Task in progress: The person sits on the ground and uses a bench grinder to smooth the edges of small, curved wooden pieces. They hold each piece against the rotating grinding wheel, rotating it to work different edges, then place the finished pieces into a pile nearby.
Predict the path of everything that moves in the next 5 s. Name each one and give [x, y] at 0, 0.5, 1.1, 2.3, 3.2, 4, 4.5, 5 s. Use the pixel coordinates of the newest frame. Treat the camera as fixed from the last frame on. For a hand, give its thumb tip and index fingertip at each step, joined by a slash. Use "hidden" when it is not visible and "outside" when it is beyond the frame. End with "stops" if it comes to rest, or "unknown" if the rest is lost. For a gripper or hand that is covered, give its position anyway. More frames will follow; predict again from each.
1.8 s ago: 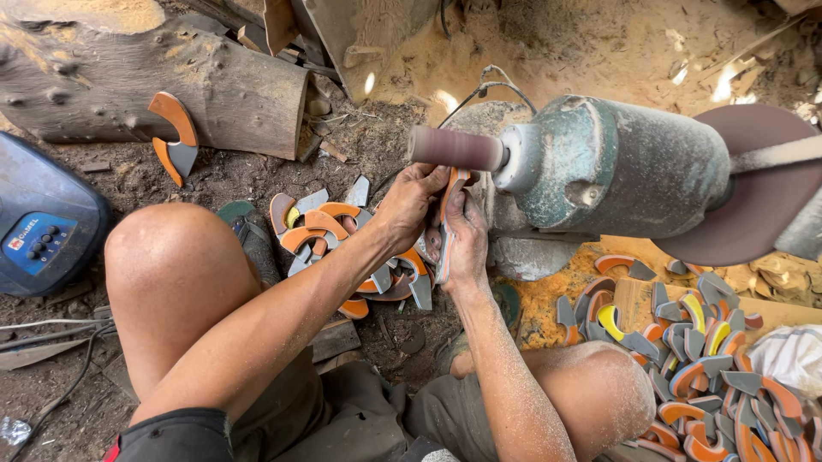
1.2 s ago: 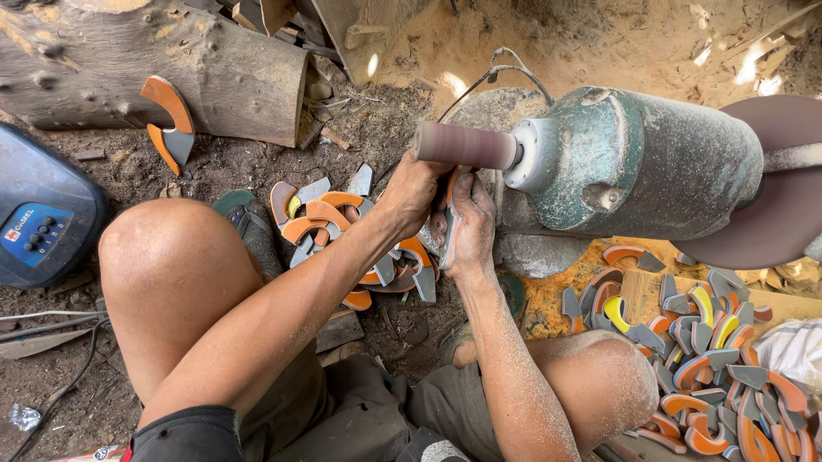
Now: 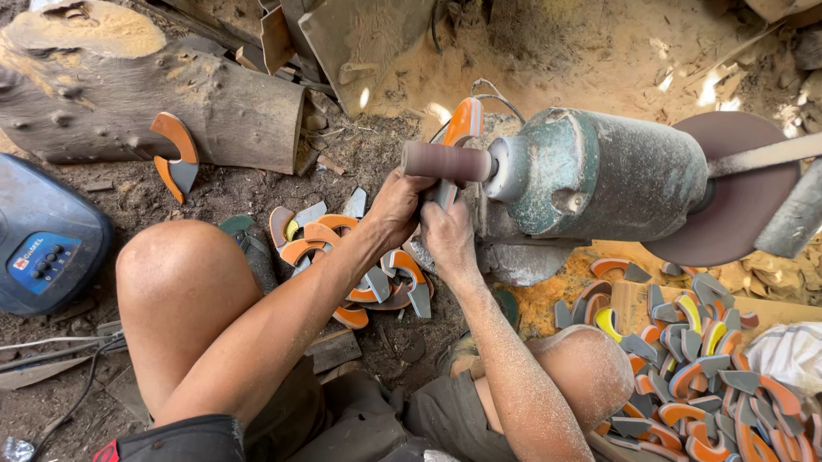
curved orange-gray piece with white edge stripe: [457, 139] [462, 133] [458, 137] [448, 191] [459, 189] [451, 197] [464, 188] [447, 197]
left hand: [435, 175]/[443, 169] [444, 152]/[445, 136] [439, 171]/[447, 170] [435, 184]/[448, 169] [445, 179]/[452, 166] [437, 180]/[450, 178] [452, 165]/[454, 159] [432, 188]/[440, 178]
right hand: [430, 209]/[428, 210] [434, 187]/[434, 182] [432, 212]/[428, 210] [442, 220]/[454, 213] [451, 207]/[463, 208] [466, 224]/[462, 231] [463, 207]/[459, 206] [468, 229]/[464, 232]

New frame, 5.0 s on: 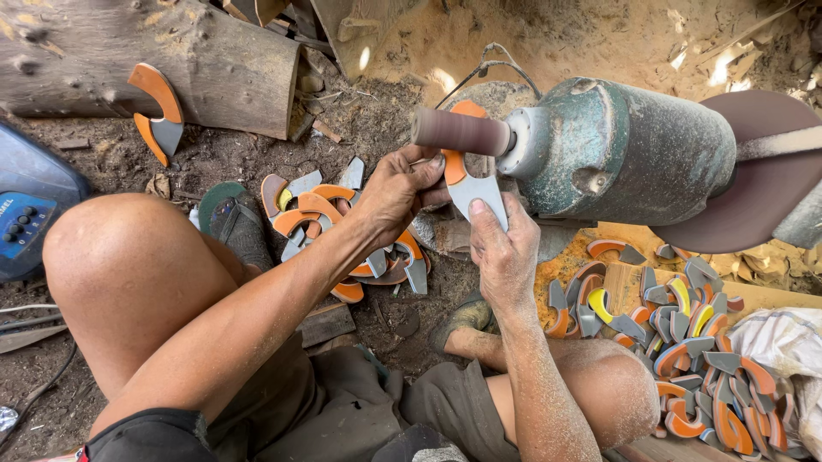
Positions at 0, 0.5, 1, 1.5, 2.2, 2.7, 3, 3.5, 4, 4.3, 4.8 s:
curved orange-gray piece with white edge stripe: [457, 171] [442, 209] [444, 175] [458, 152] [460, 186] [455, 161] [456, 161] [455, 181] [453, 223] [443, 211] [442, 213]
left hand: [440, 160]/[449, 150] [426, 199]/[436, 196] [432, 102]/[445, 106] [448, 54]/[465, 47] [446, 115]/[464, 119] [436, 72]/[453, 70] [436, 67]/[454, 62] [440, 99]/[454, 104] [444, 160]/[457, 164] [443, 150]/[457, 160] [450, 152]/[466, 159]
right hand: [479, 207]/[474, 209] [472, 232]/[466, 234] [461, 199]/[442, 186] [475, 163]/[457, 151] [463, 209]/[448, 203] [472, 178]/[464, 171] [474, 170]/[464, 166] [457, 205]/[444, 191] [457, 239]/[433, 236] [458, 197]/[428, 219] [462, 194]/[431, 218]

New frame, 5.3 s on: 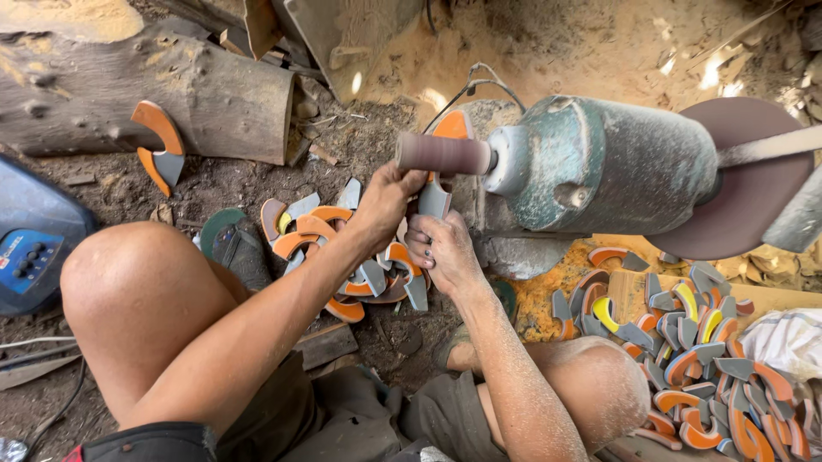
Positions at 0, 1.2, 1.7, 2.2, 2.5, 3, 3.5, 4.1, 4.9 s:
curved orange-gray piece with white edge stripe: [434, 180] [460, 125] [448, 136] [449, 128] [449, 128] [418, 180] [443, 212] [449, 177] [447, 180]
left hand: [423, 171]/[436, 169] [440, 153]/[448, 148] [441, 169]/[451, 164] [450, 148]/[456, 136] [445, 164]/[450, 153] [404, 182]/[416, 175] [421, 177]/[431, 153] [441, 150]/[446, 126] [446, 156]/[452, 134]
right hand: [417, 219]/[427, 232] [418, 190]/[429, 207] [438, 204]/[449, 180] [441, 183]/[448, 183] [440, 191]/[454, 172] [459, 196]/[444, 193] [426, 226]/[429, 228] [424, 189]/[429, 206] [421, 194]/[423, 210]

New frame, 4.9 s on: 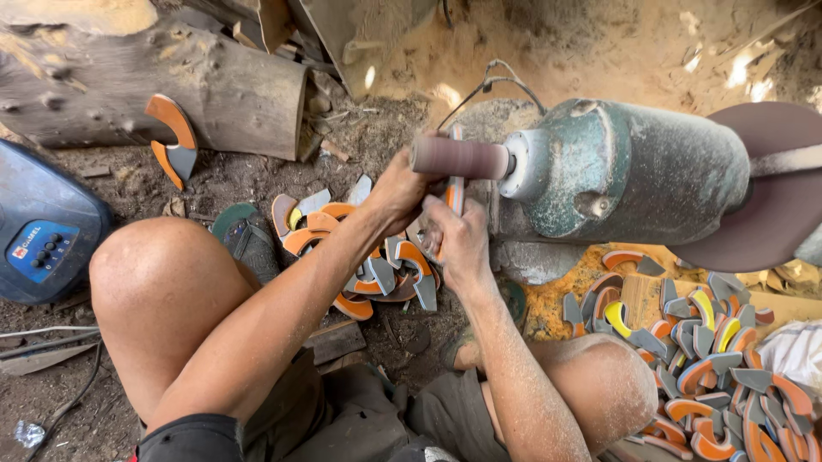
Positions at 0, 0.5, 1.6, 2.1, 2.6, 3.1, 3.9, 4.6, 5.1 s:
curved orange-gray piece with white edge stripe: [456, 186] [455, 210] [455, 231] [444, 212] [449, 215] [448, 222] [457, 197] [450, 239] [453, 197]
left hand: [455, 161]/[461, 138] [451, 177]/[465, 170] [451, 207]/[465, 178] [442, 164]/[448, 157] [445, 170]/[452, 156] [445, 186]/[456, 172] [458, 170]/[467, 153] [440, 191]/[457, 180] [444, 140]/[453, 141]
right hand: [429, 200]/[432, 217] [429, 227]/[433, 247] [427, 254]/[431, 275] [428, 201]/[431, 209] [430, 208]/[434, 221] [429, 241]/[426, 252] [442, 217]/[442, 215] [459, 222]/[439, 216] [462, 175]/[445, 180]

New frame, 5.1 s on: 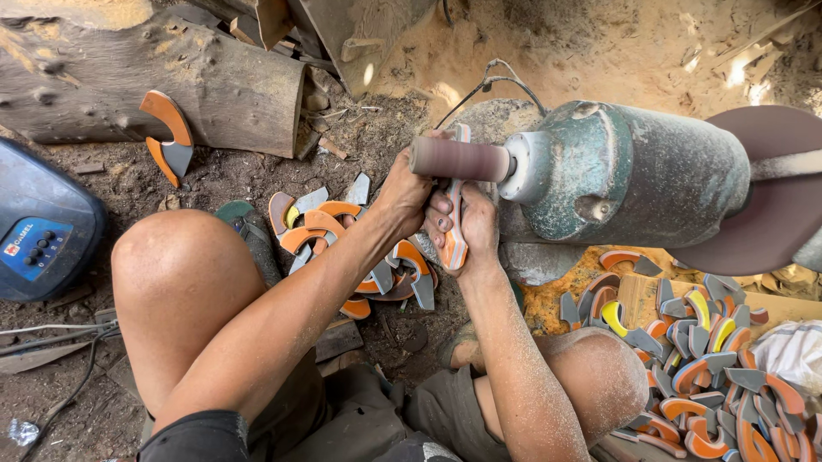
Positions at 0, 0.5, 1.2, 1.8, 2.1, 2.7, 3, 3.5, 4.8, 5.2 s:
curved orange-gray piece with white edge stripe: [455, 199] [455, 195] [455, 254] [467, 225] [473, 193] [468, 251] [457, 265] [450, 206] [478, 321] [633, 314]
left hand: [446, 142]/[455, 142] [452, 150]/[457, 128] [456, 193]/[473, 179] [455, 166]/[469, 166] [450, 139]/[463, 141] [454, 196]/[469, 168] [455, 208]/[464, 184] [452, 159]/[459, 159] [413, 223]/[415, 217] [410, 230]/[408, 215]
right hand: [465, 177]/[447, 182] [463, 172]/[448, 176] [473, 217]/[446, 233] [479, 188]/[464, 200] [477, 176]/[473, 188] [480, 217]/[461, 221] [472, 231]/[446, 248] [468, 183]/[446, 189] [461, 304]/[463, 304] [566, 312]/[593, 300]

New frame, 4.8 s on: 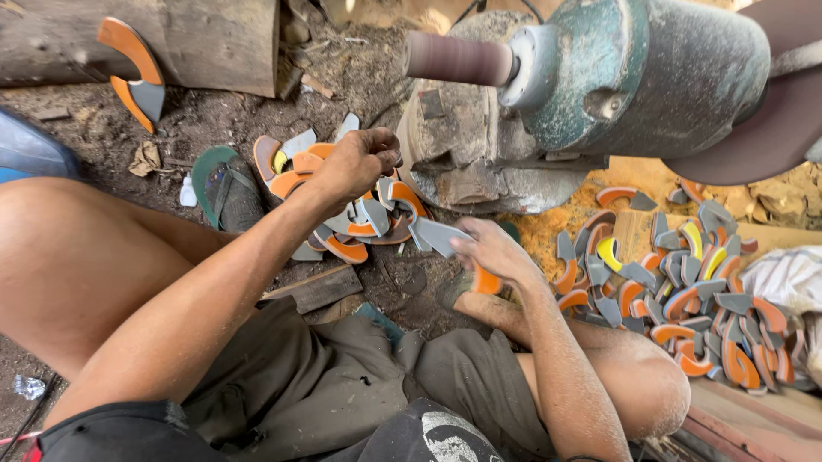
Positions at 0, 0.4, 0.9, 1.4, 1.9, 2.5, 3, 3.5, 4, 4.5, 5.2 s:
curved orange-gray piece with white edge stripe: [470, 253] [627, 234] stops
curved orange-gray piece with blue edge stripe: [415, 207] [415, 207] [410, 216] [416, 205] [462, 148] [465, 129] [454, 119] [454, 73] [453, 12] [452, 97] [462, 151]
left hand: [398, 157]/[400, 152] [395, 162]/[392, 150] [398, 161]/[392, 144] [425, 183]/[410, 137] [442, 118]/[456, 104] [447, 111]/[461, 111] [441, 97]/[451, 107] [433, 41]/[437, 62] [435, 13]/[447, 17] [439, 86]/[446, 90] [448, 123]/[462, 113]
right hand: [452, 244]/[455, 245] [559, 250]/[586, 237] [402, 240]/[427, 224] [417, 229]/[439, 208] [423, 178]/[421, 178] [420, 177]/[414, 183] [417, 188]/[415, 193] [437, 147]/[436, 155] [438, 126]/[433, 133] [429, 164]/[428, 155] [416, 182]/[415, 189]

